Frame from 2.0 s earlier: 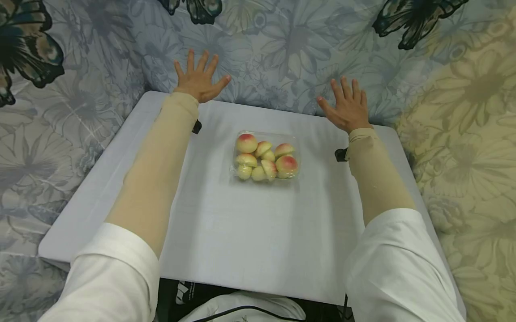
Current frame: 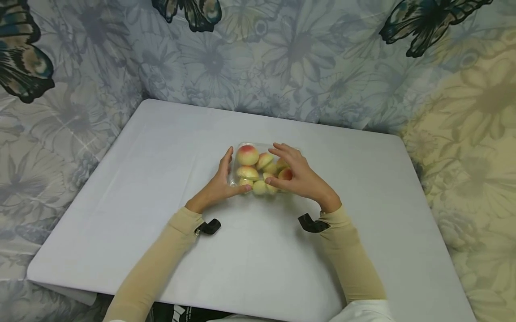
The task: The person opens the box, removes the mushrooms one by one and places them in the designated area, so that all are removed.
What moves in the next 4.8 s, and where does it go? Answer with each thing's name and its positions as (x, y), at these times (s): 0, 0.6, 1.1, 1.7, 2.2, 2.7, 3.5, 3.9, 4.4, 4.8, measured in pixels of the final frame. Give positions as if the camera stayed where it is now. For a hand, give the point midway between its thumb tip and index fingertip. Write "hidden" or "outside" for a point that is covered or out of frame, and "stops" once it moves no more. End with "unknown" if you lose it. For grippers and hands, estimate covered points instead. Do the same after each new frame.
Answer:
right hand: (275, 166) (268, 176) (268, 177) (266, 177) stops

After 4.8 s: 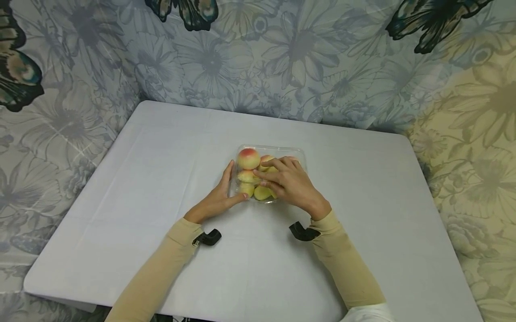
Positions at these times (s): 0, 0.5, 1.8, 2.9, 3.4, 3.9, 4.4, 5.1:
right hand: (265, 178) (267, 176) (296, 157) (327, 138) (330, 138) (329, 142) (327, 141) (316, 146)

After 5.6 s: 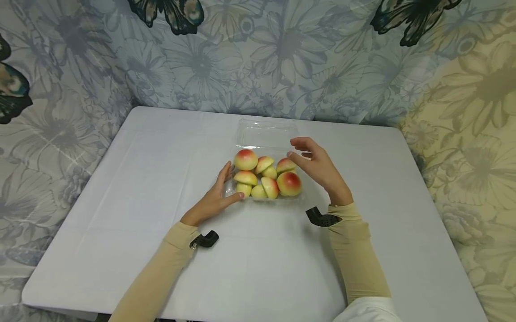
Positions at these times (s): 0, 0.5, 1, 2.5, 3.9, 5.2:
yellow mushroom with red cap: (289, 183) (289, 183) (289, 183) (288, 185) (291, 175) (297, 171)
right hand: (296, 148) (289, 162) (291, 176) (291, 186) (296, 174) (303, 164)

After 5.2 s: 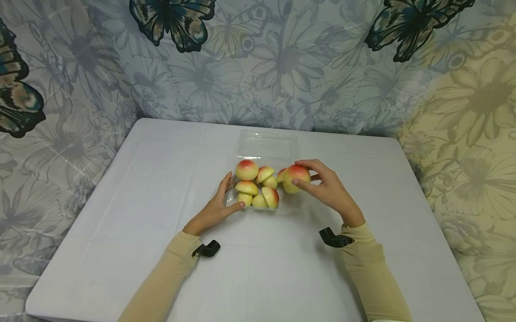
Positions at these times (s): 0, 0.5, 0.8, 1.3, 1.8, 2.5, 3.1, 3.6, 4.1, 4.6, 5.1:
yellow mushroom with red cap: (296, 179) (301, 175) (304, 172) (307, 169) (310, 166) (312, 162) (318, 155) (320, 153) (322, 151) stops
right hand: (302, 173) (307, 168) (310, 165) (314, 163) (317, 159) (319, 153) (326, 145) (328, 142) (330, 139) stops

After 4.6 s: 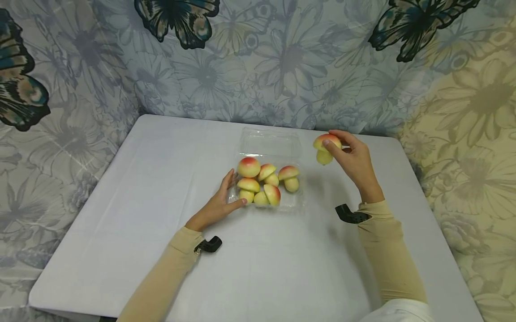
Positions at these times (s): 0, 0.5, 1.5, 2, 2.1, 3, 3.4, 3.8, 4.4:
yellow mushroom with red cap: (327, 148) (329, 150) (330, 155) (330, 158) (330, 158) (328, 163) (328, 164) (326, 166) (325, 168)
right hand: (335, 136) (336, 139) (338, 144) (338, 147) (338, 147) (337, 152) (337, 153) stops

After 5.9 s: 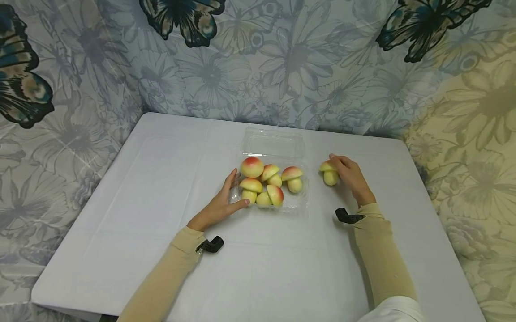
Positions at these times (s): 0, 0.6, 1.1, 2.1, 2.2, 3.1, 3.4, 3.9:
right hand: (338, 157) (343, 151) (341, 143) (320, 143) (318, 144) (304, 149) (303, 150) (298, 154)

